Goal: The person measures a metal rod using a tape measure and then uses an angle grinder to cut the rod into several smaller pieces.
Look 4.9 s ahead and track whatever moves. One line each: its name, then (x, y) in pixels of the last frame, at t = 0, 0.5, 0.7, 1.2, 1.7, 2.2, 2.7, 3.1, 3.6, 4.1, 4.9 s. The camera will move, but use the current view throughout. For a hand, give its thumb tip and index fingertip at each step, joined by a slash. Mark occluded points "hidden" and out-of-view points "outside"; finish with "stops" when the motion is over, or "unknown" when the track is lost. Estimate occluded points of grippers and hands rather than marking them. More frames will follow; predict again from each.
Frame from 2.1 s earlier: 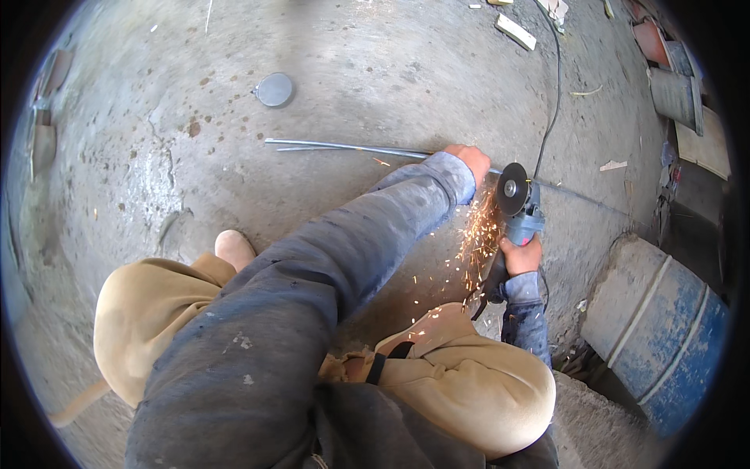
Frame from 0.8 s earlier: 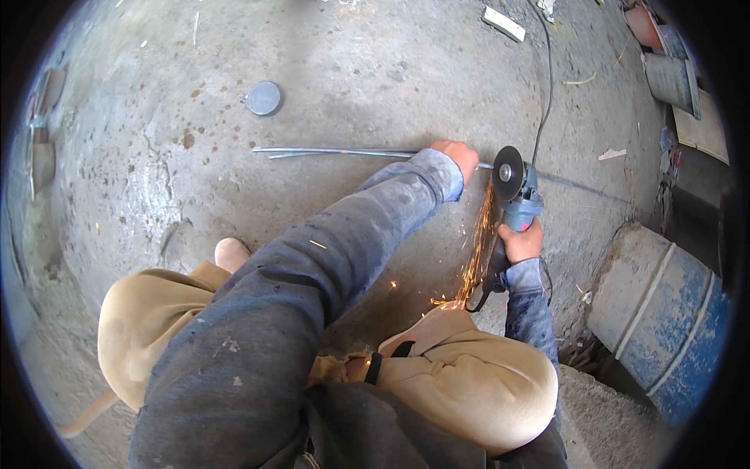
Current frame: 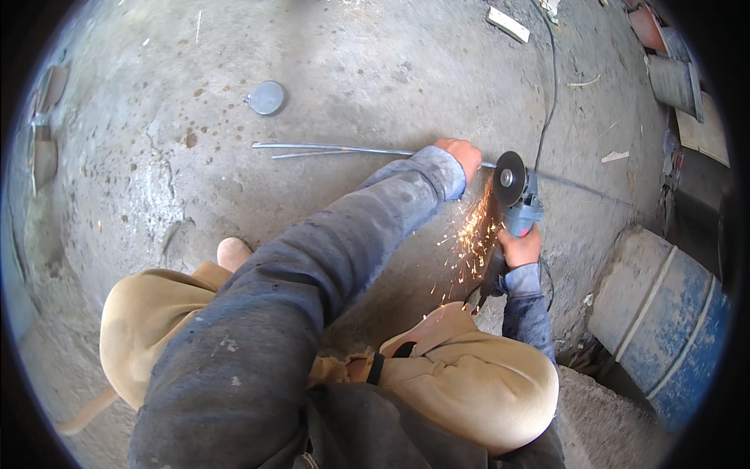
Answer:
angle grinder: (521, 212) (523, 207) (521, 216) (523, 210) (520, 216) (522, 217) (551, 261) (557, 300) (548, 289) (540, 276) (537, 275)
long metal rod: (487, 165) (488, 172) (491, 160) (489, 163) (490, 161) (572, 197) (572, 197) (592, 208) (560, 186) (448, 140) (448, 140)
short metal rod piece: hidden hidden hidden hidden hidden (395, 145) (401, 160) (479, 162) (437, 128) (308, 108) (352, 94)
left hand: (474, 168)/(467, 165) (474, 178)/(467, 175) (475, 163)/(470, 160) (473, 166)/(467, 163) (477, 163)/(470, 159) (494, 155)/(485, 153) (480, 160)/(480, 159) (540, 191)/(538, 187) (478, 169)/(475, 168) (370, 132)/(375, 92) (431, 125)/(427, 85)
right hand: (500, 227)/(515, 218) (501, 223)/(517, 215) (499, 230)/(516, 220) (501, 225)/(517, 216) (498, 228)/(514, 220) (499, 228)/(515, 220) (537, 260)/(542, 257) (549, 296)/(550, 295) (540, 288)/(542, 286) (531, 273)/(535, 271) (523, 275)/(532, 270)

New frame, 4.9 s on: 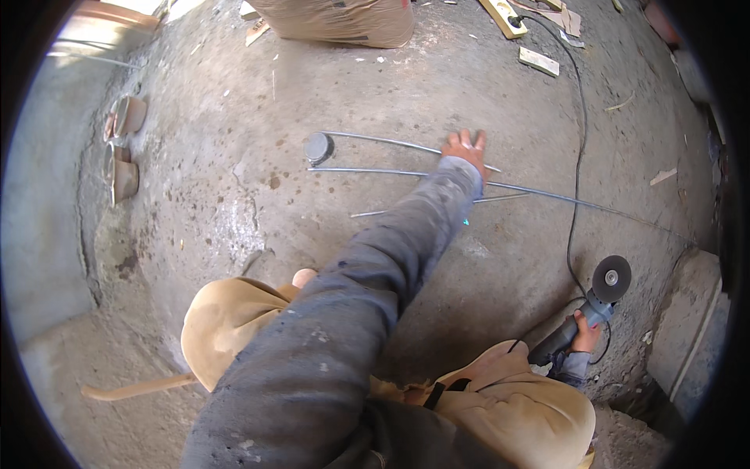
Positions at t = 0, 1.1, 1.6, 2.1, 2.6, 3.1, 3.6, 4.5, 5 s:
angle grinder: (592, 312) (586, 308) (583, 307) (584, 304) (581, 302) (581, 302) (580, 302) (571, 300) (571, 298)
long metal rod: (504, 185) (504, 185) (504, 185) (504, 185) (504, 185) (504, 185) (504, 185) (505, 184) (488, 183)
short metal rod piece: (412, 145) (410, 167) (417, 169) (419, 168) (408, 168) (403, 168) stops
left hand: (484, 170)/(477, 133) (445, 172)/(449, 169) (429, 169)/(433, 166) (422, 170)/(427, 165) (412, 167)/(419, 160) (404, 168)/(410, 160) (399, 168)/(404, 161) (482, 190)/(480, 175) (351, 169)/(354, 153)
right hand: (578, 313)/(587, 307) (572, 309)/(580, 304) (568, 309)/(578, 300) (567, 307)/(577, 299) (566, 305)/(576, 297) (564, 305)/(575, 297) (566, 304)/(575, 298) (554, 305)/(563, 298) (553, 301)/(563, 293)

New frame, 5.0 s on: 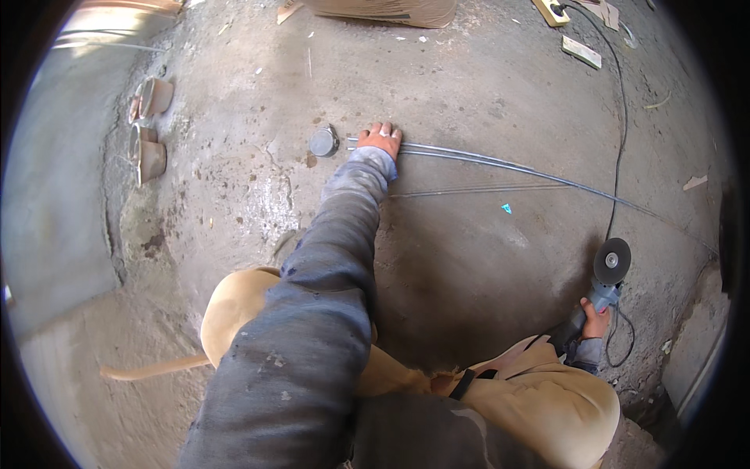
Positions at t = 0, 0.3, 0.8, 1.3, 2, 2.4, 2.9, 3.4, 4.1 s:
angle grinder: (601, 297) (601, 294) (597, 290) (575, 217) (567, 206) stops
long metal rod: (527, 171) (527, 170) (546, 175) (538, 174) stops
left hand: (391, 150)/(394, 134) (398, 155)/(401, 142) (454, 160)/(456, 143) (520, 172)/(520, 164) (525, 173)/(522, 171) (525, 172)/(522, 169) (523, 169)/(528, 140) (524, 169)/(527, 139) (522, 169)/(526, 148)
right hand: (585, 299)/(594, 291) (585, 298)/(594, 290) (579, 295)/(590, 288) (558, 242)/(575, 234) (547, 224)/(566, 222) stops

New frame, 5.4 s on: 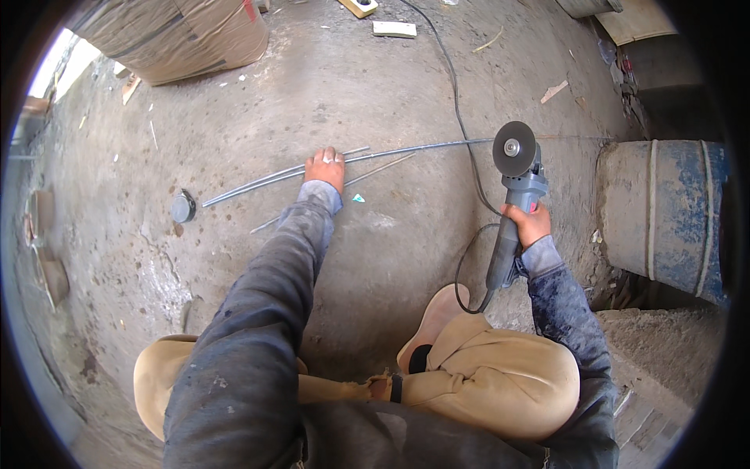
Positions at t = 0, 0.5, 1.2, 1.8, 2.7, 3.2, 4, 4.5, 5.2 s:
angle grinder: (521, 191) (536, 193) (515, 205) (511, 202) (509, 203) (508, 202) stops
long metal rod: (398, 150) (412, 146) (455, 178) (455, 182) stops
left hand: (337, 167)/(336, 160) (377, 159)/(371, 155) (442, 185)/(429, 187) (446, 187)/(434, 189) (443, 190)/(434, 192) stops
right hand: (506, 207)/(514, 202) (520, 212)/(528, 205) (502, 231)/(513, 215) (499, 228)/(511, 214) (498, 229)/(510, 214) stops

